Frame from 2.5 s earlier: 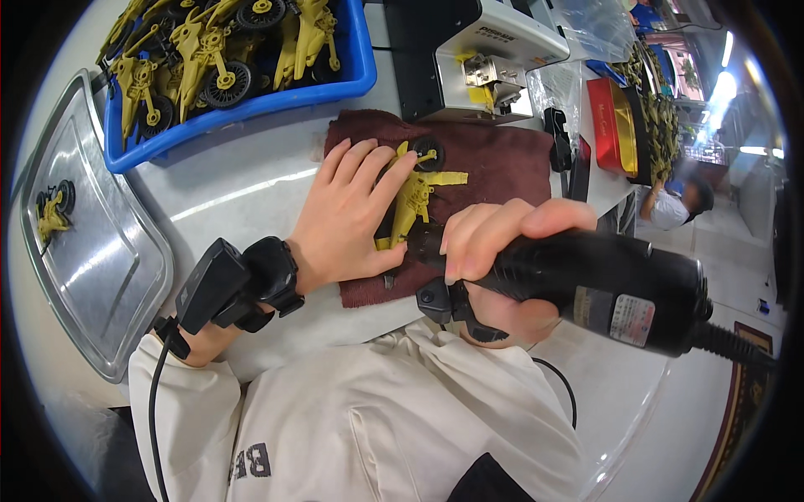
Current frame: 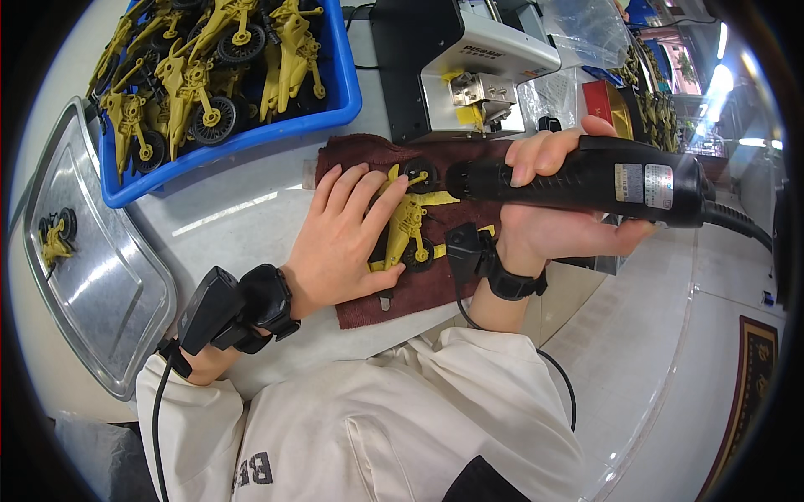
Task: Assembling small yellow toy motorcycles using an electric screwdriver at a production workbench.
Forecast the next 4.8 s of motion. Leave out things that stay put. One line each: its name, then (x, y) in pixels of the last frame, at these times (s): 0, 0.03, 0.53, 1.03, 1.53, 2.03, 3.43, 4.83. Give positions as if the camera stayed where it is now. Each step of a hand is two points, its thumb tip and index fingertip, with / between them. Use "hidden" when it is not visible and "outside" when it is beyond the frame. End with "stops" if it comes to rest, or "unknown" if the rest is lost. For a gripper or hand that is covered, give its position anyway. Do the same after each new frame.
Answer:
black electric screwdriver: (580, 179) (580, 179) (578, 181) (576, 183) (578, 185) (585, 190) (592, 168) (599, 212)
right hand: (658, 231)/(591, 112) (658, 231)/(590, 112) (651, 228)/(581, 111) (648, 227)/(577, 119) (648, 232)/(575, 136) (664, 244)/(590, 136) (677, 234)/(603, 98) (686, 270)/(639, 143)

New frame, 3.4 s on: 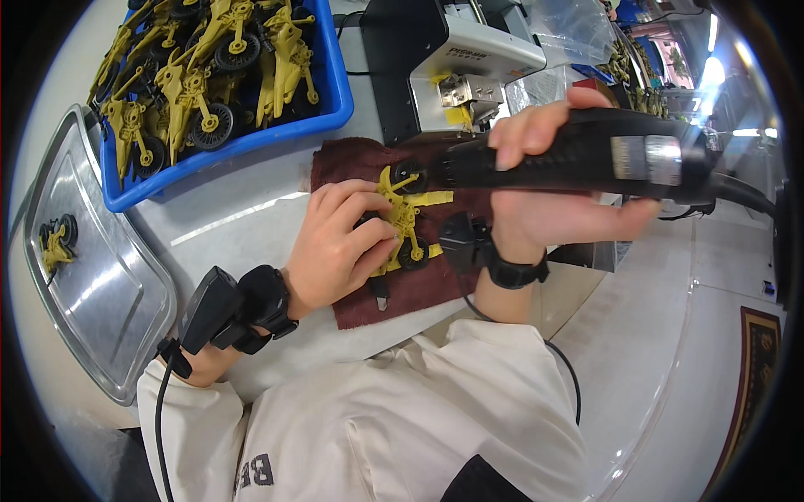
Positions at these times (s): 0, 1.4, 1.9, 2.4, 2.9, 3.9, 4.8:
black electric screwdriver: (578, 156) (587, 198) (562, 149) (562, 153) (586, 233) (580, 239) (578, 258)
yellow toy motorcycle: (400, 216) (397, 215) (398, 215) (398, 216) (397, 216) (411, 240) (81, 301)
left hand: (386, 243)/(389, 234) (380, 230)/(383, 216) (385, 234)/(385, 221) unknown
right hand: (668, 217)/(584, 86) (681, 253)/(622, 127) (648, 198)/(561, 86) (647, 202)/(563, 97) (687, 282)/(650, 183) (641, 267)/(619, 207) (637, 283)/(614, 221)

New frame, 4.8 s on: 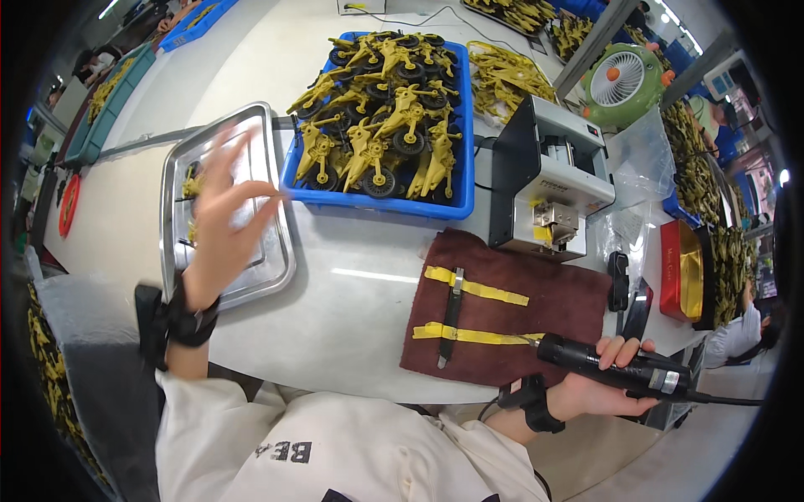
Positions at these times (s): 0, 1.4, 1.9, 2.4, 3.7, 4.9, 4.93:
black electric screwdriver: (612, 368) (619, 367) (609, 375) (601, 368) (605, 369) (580, 288) (576, 285)
yellow toy motorcycle: (367, 153) (478, 313) (486, 311) (482, 310) (482, 308) (481, 300) (480, 300)
left hand: (272, 194)/(271, 187) (480, 296)/(484, 289) (467, 321)/(479, 313) (458, 320)/(475, 313) (461, 327)/(470, 317) (446, 362)/(453, 353) (447, 362)/(453, 353)
right hand: (660, 397)/(650, 337) (671, 411)/(668, 338) (676, 407)/(673, 358) (673, 402)/(664, 346) (672, 407)/(677, 333) (643, 343)/(582, 231) (641, 337)/(576, 227)

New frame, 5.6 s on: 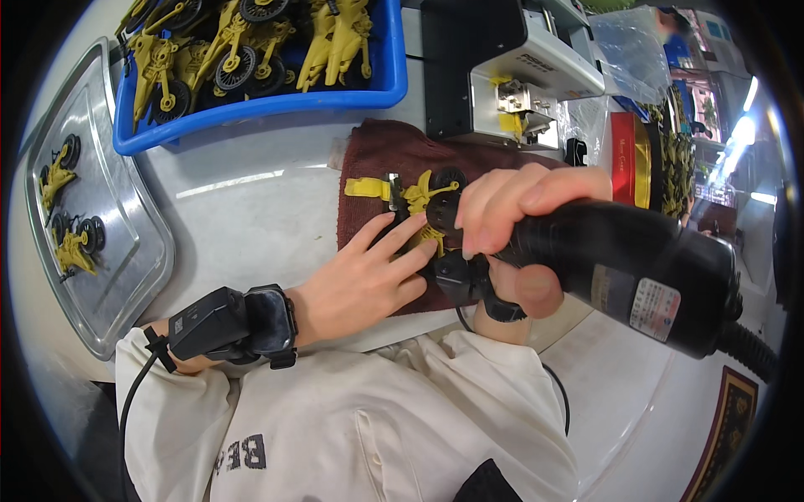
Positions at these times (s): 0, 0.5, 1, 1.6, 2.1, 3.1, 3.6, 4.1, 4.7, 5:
black electric screwdriver: (590, 251) (601, 311) (595, 310) (608, 292) (605, 254) (635, 241) (615, 196) (687, 196) (592, 349) (580, 332)
yellow toy motorcycle: (425, 208) (434, 223) (434, 223) (430, 233) stops
left hand: (400, 293)/(406, 281) (419, 276)/(414, 263) (414, 269)/(423, 258) (410, 274)/(440, 204) (409, 272)/(442, 190) (400, 273)/(433, 196) (403, 275)/(433, 194) (403, 274)/(434, 189) stops
right hand: (526, 311)/(542, 192) (661, 377)/(689, 282) (652, 376)/(673, 287) (636, 338)/(653, 241) (593, 266)/(597, 196) (645, 254)/(650, 163) (614, 192)/(608, 134) (711, 175)/(671, 147) (579, 391)/(627, 311) (560, 353)/(607, 287)

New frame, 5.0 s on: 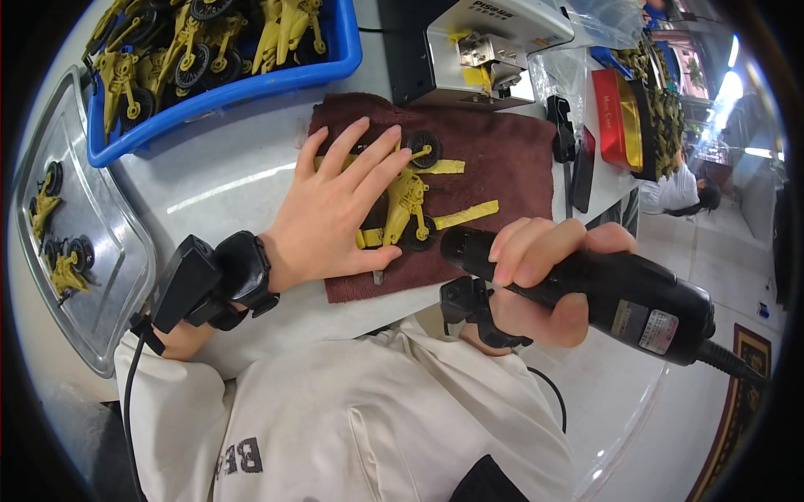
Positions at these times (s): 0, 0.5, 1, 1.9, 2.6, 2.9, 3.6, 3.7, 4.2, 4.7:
black electric screwdriver: (580, 286) (597, 242) (661, 99) (558, 316) (548, 337) (577, 320) (574, 268) (606, 212) (593, 164) (449, 297)
yellow toy motorcycle: (404, 197) (400, 195) (405, 198) (410, 195) (411, 207) (416, 211) (416, 203) (423, 202) (290, 169) (381, 131)
left hand: (385, 245)/(406, 150) (386, 245)/(404, 153) (391, 248)/(405, 152) (379, 244)/(409, 150) (390, 248)/(405, 161) (393, 249)/(408, 166) (381, 235)/(408, 165) (381, 233)/(416, 163) (259, 205)/(270, 136) (353, 139)/(378, 73)
right hand: (560, 314)/(605, 231) (626, 285)/(621, 189) (662, 50)/(680, 41) (562, 413)/(594, 229) (566, 437)/(563, 283) (618, 378)/(513, 257) (635, 310)/(549, 210) (653, 217)/(620, 154) (585, 149)/(572, 123) (393, 357)/(299, 269)

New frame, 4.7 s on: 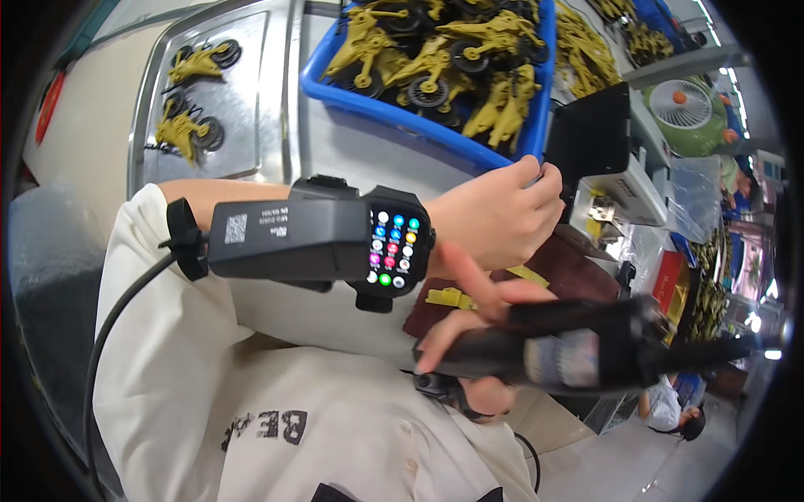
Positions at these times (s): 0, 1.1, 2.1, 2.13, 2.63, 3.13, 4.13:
black electric screwdriver: (546, 349) (495, 379) (625, 360) (633, 361) (638, 319) (641, 334) (645, 306)
yellow toy motorcycle: (518, 232) (499, 229) (466, 215) (449, 213) (235, 90) stops
yellow toy motorcycle: (361, 46) (361, 46) (361, 46) (361, 46) (361, 46) (366, 49) (519, 285)
left hand: (504, 228)/(544, 195) (480, 234)/(527, 197) (412, 233)/(480, 184) (390, 236)/(463, 182) (244, 114)/(253, 20) (339, 40)/outside (507, 292)/(541, 254)
right hand: (479, 379)/(471, 291) (410, 391)/(449, 310) (642, 370)/(652, 320) (655, 366)/(663, 326) (626, 297)/(656, 287) (631, 310)/(655, 305) (630, 288)/(645, 280)

